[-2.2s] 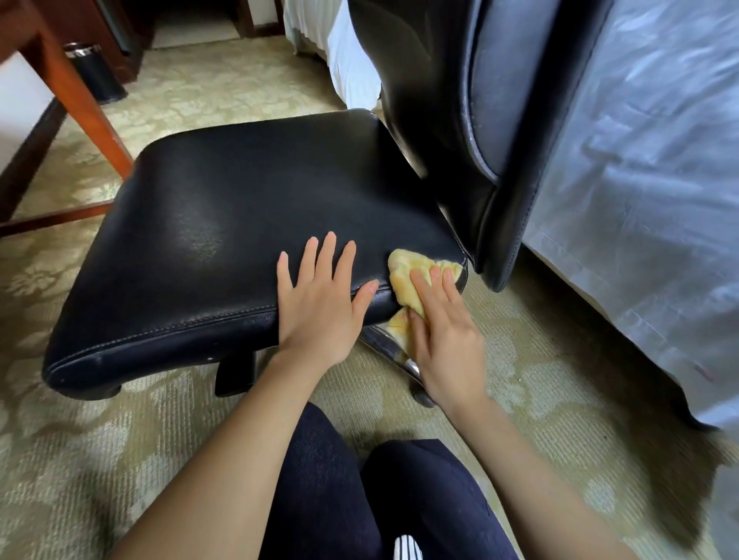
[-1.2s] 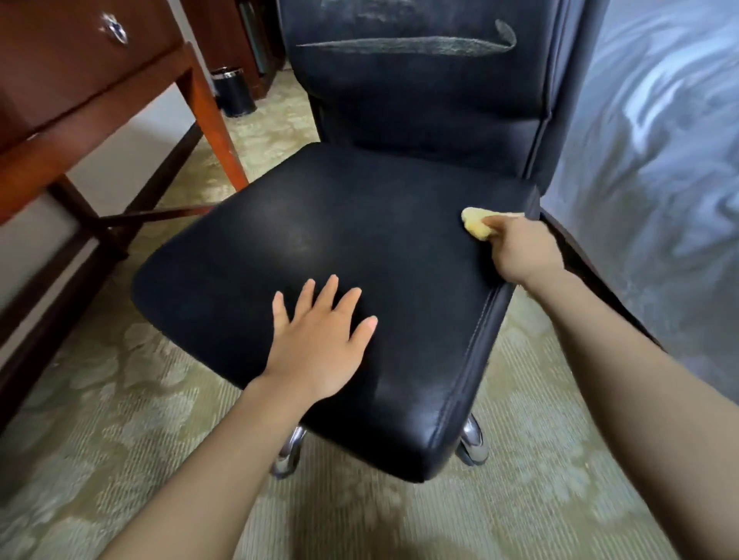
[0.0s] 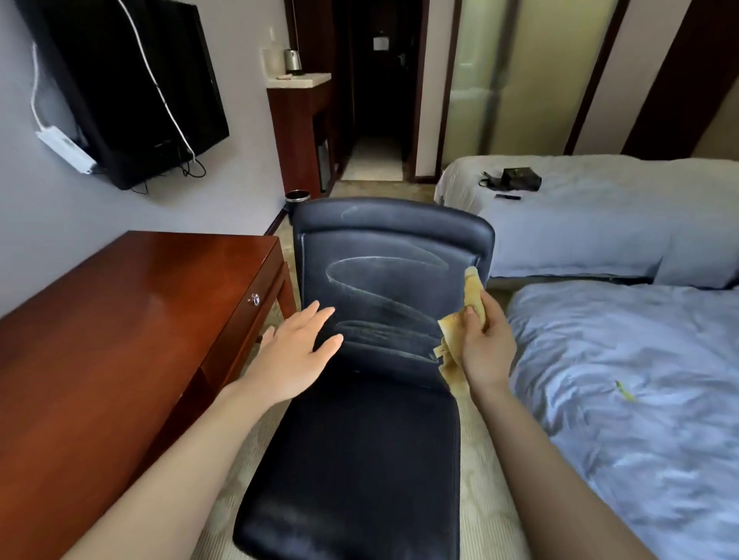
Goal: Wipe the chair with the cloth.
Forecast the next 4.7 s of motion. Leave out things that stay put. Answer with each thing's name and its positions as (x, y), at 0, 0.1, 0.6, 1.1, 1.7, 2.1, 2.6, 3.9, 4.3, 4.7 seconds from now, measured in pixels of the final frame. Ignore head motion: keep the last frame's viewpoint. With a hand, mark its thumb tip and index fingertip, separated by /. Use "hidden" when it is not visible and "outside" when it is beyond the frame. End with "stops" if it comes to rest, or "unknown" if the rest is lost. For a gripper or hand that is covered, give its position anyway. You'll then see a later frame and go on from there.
yellow cleaning cloth: (461, 326) (461, 294) (452, 208) (428, 210) (394, 203) (361, 199) (313, 203) (172, 386) (190, 275) (195, 271)
black leather office chair: (375, 364) (375, 364) (383, 349) (375, 354) (353, 350) (342, 344) (316, 347) (278, 366) (275, 379) (273, 384)
left hand: (339, 325)/(333, 296) (344, 294)/(338, 267) (392, 256)/(381, 240) (396, 268)/(378, 256) (348, 288)/(327, 277) (304, 323)/(285, 311) (274, 326)/(251, 312) (107, 333)/(125, 351) (112, 331)/(124, 352) (111, 333)/(116, 347)
right hand: (474, 303)/(473, 282) (473, 278)/(475, 260) (468, 224)/(454, 206) (448, 227)/(435, 213) (408, 218)/(392, 195) (371, 214)/(358, 190) (314, 220)/(300, 196) (205, 374)/(167, 383) (203, 281)/(187, 256) (187, 278)/(199, 255)

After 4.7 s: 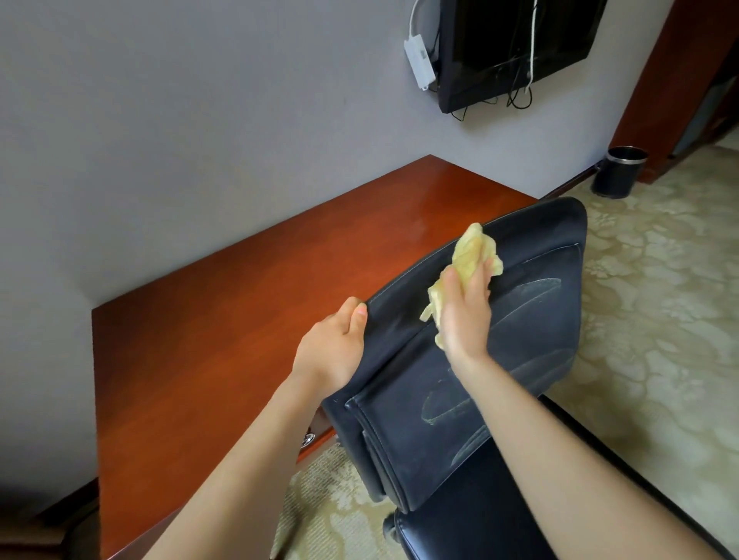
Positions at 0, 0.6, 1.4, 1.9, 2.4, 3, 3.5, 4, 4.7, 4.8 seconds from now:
yellow cleaning cloth: (465, 263) (439, 409) (487, 461) (538, 410) (440, 387) (491, 339) (518, 302) (540, 384) (582, 432) (533, 418)
black leather office chair: (473, 404) (500, 388) (472, 446) stops
left hand: (356, 303)/(357, 309) (358, 306)/(357, 298) (464, 368)/(478, 388) (515, 393)/(514, 347) (441, 342)/(467, 343) (463, 236)/(499, 249) (580, 185)/(628, 188) (522, 273)/(553, 275) (557, 380)/(566, 402) (555, 359)/(572, 383)
right hand: (453, 270)/(480, 243) (439, 364)/(430, 350) (531, 501)/(502, 484) (526, 331)/(517, 332) (442, 351)/(454, 331) (597, 372)/(613, 341) (521, 404)/(548, 324) (602, 387)/(601, 349) (684, 355)/(696, 333) (666, 359)/(705, 332)

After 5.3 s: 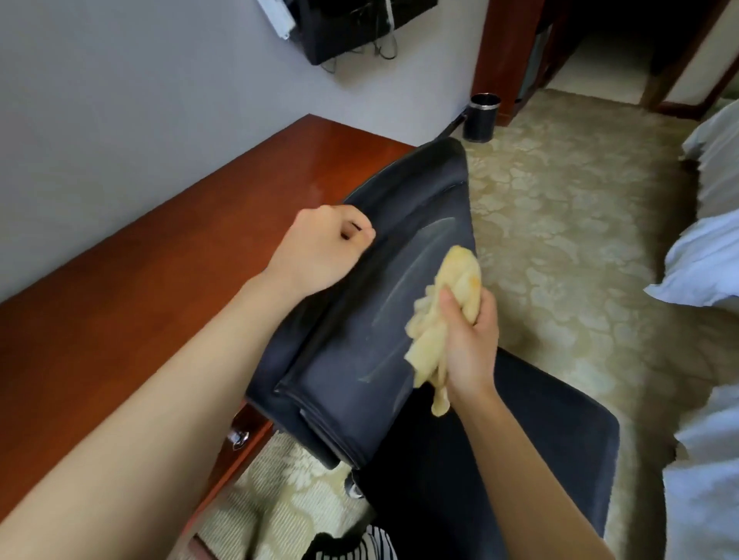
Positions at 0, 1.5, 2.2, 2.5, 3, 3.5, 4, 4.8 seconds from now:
yellow cleaning cloth: (443, 318) (372, 183) (303, 335) (278, 317) (288, 350) (439, 227) (424, 241) (481, 216)
black leather office chair: (398, 358) (402, 340) (420, 326) (424, 320) (424, 323) (393, 332) (386, 344) (398, 336)
left hand: (365, 228)/(372, 228) (226, 254)/(267, 275) (266, 362)/(232, 301) (213, 377)/(226, 295) (201, 332)/(222, 298) (370, 239)/(386, 199) (386, 216)/(411, 200) (388, 223)/(410, 207)
right hand: (448, 283)/(455, 272) (369, 186)/(368, 167) (315, 343)/(278, 350) (308, 317)/(272, 324) (309, 358)/(280, 361) (441, 225)/(447, 206) (398, 262)/(405, 234) (477, 221)/(484, 210)

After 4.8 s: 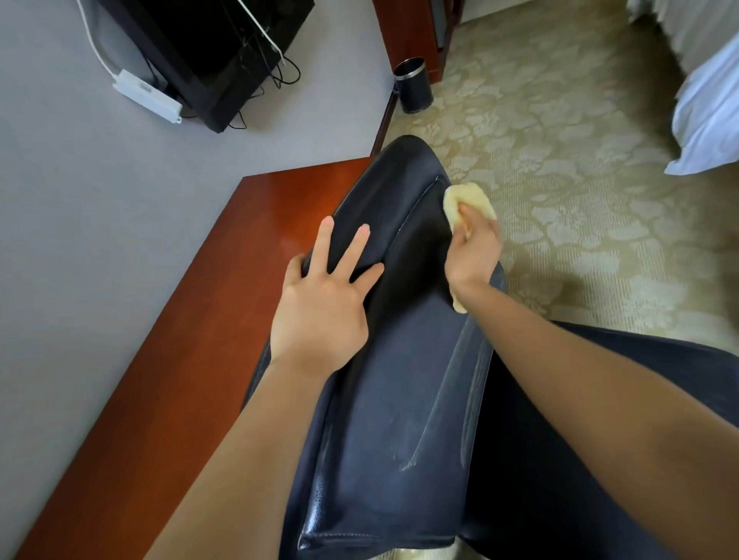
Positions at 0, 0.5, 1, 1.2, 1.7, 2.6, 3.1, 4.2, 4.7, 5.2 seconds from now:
yellow cleaning cloth: (465, 214) (421, 263) (409, 256) (426, 201) (442, 166) (476, 249) (429, 313) (443, 143) (488, 217) (430, 222)
black leather office chair: (439, 381) (422, 400) (415, 381) (411, 371) (415, 358) (425, 368) (420, 369) (418, 359) stops
left hand: (361, 291)/(378, 256) (360, 286)/(374, 225) (357, 284)/(367, 220) (353, 285)/(363, 217) (354, 282)/(364, 217) (362, 284)/(372, 222) (358, 285)/(368, 221) (369, 280)/(374, 218) stops
right hand: (464, 223)/(465, 204) (403, 286)/(395, 257) (395, 275)/(386, 263) (419, 217)/(417, 204) (435, 164)/(436, 150) (485, 239)/(486, 229) (416, 342)/(412, 315) (449, 161)/(448, 146) (487, 222)/(487, 208) (422, 194)/(424, 192)

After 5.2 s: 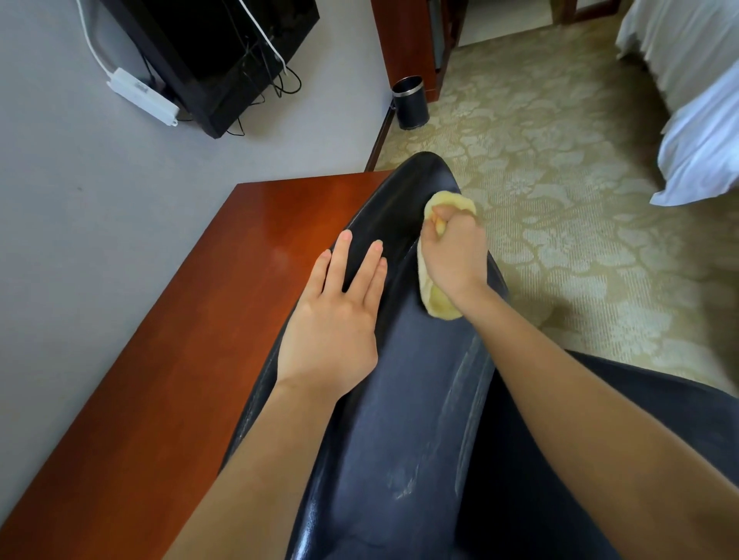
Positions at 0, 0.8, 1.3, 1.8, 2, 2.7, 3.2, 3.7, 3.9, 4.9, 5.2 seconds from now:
yellow cleaning cloth: (439, 248) (447, 230) (423, 207) (420, 240) (455, 218) (428, 309) (439, 453) (460, 431) (425, 385) outside (397, 510)
black leather office chair: (427, 393) (433, 392) (424, 388) (423, 411) (424, 413) (416, 406) (426, 413) (432, 433) (444, 440) (410, 516) (407, 508)
left hand: (374, 306)/(384, 244) (376, 306)/(388, 243) (372, 306)/(384, 239) (377, 307)/(392, 236) (379, 308)/(394, 239) (383, 314)/(398, 260) (383, 385)/(397, 324) (369, 440)/(389, 375) (370, 427)/(393, 367) (327, 521)/(359, 461) (321, 511)/(357, 452)
right hand: (432, 219)/(433, 217) (458, 181)/(464, 167) (412, 239)/(402, 209) (418, 271)/(407, 255) (458, 236)/(455, 216) (414, 348)/(402, 318) (428, 486)/(421, 456) (441, 445)/(450, 420) (404, 408)/(408, 374) outside/(453, 545) (372, 518)/(383, 482)

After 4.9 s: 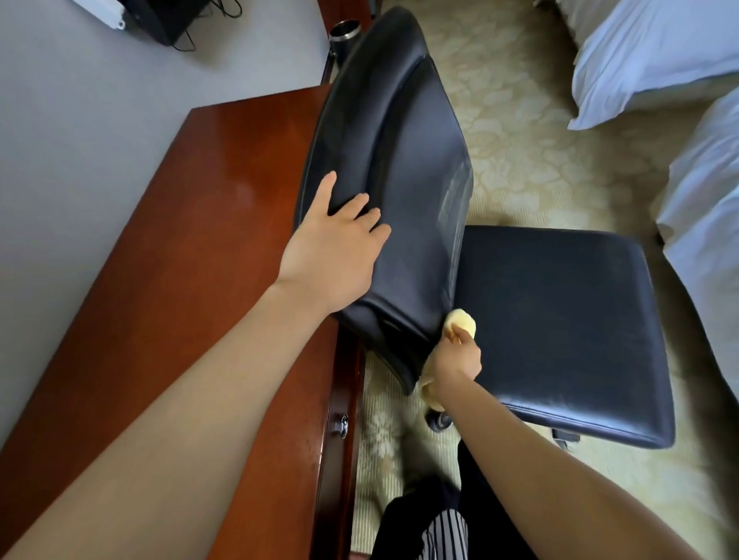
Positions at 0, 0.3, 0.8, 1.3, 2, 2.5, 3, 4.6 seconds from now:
yellow cleaning cloth: (454, 335) (417, 259) (435, 259) (450, 330) (446, 168) (447, 324) (457, 230) (462, 223)
black leather office chair: (433, 231) (430, 225) (424, 215) (439, 209) (440, 180) stops
left hand: (373, 244)/(388, 212) (367, 240)/(386, 205) (363, 235)/(387, 185) (403, 206)/(411, 156) (409, 187)/(416, 140) stops
right hand: (447, 338)/(451, 323) (399, 266)/(402, 247) (426, 278)/(428, 259) (451, 300)/(447, 304) (435, 188)/(436, 168) (443, 296)/(444, 297) (457, 205)/(449, 205) (464, 187)/(457, 190)

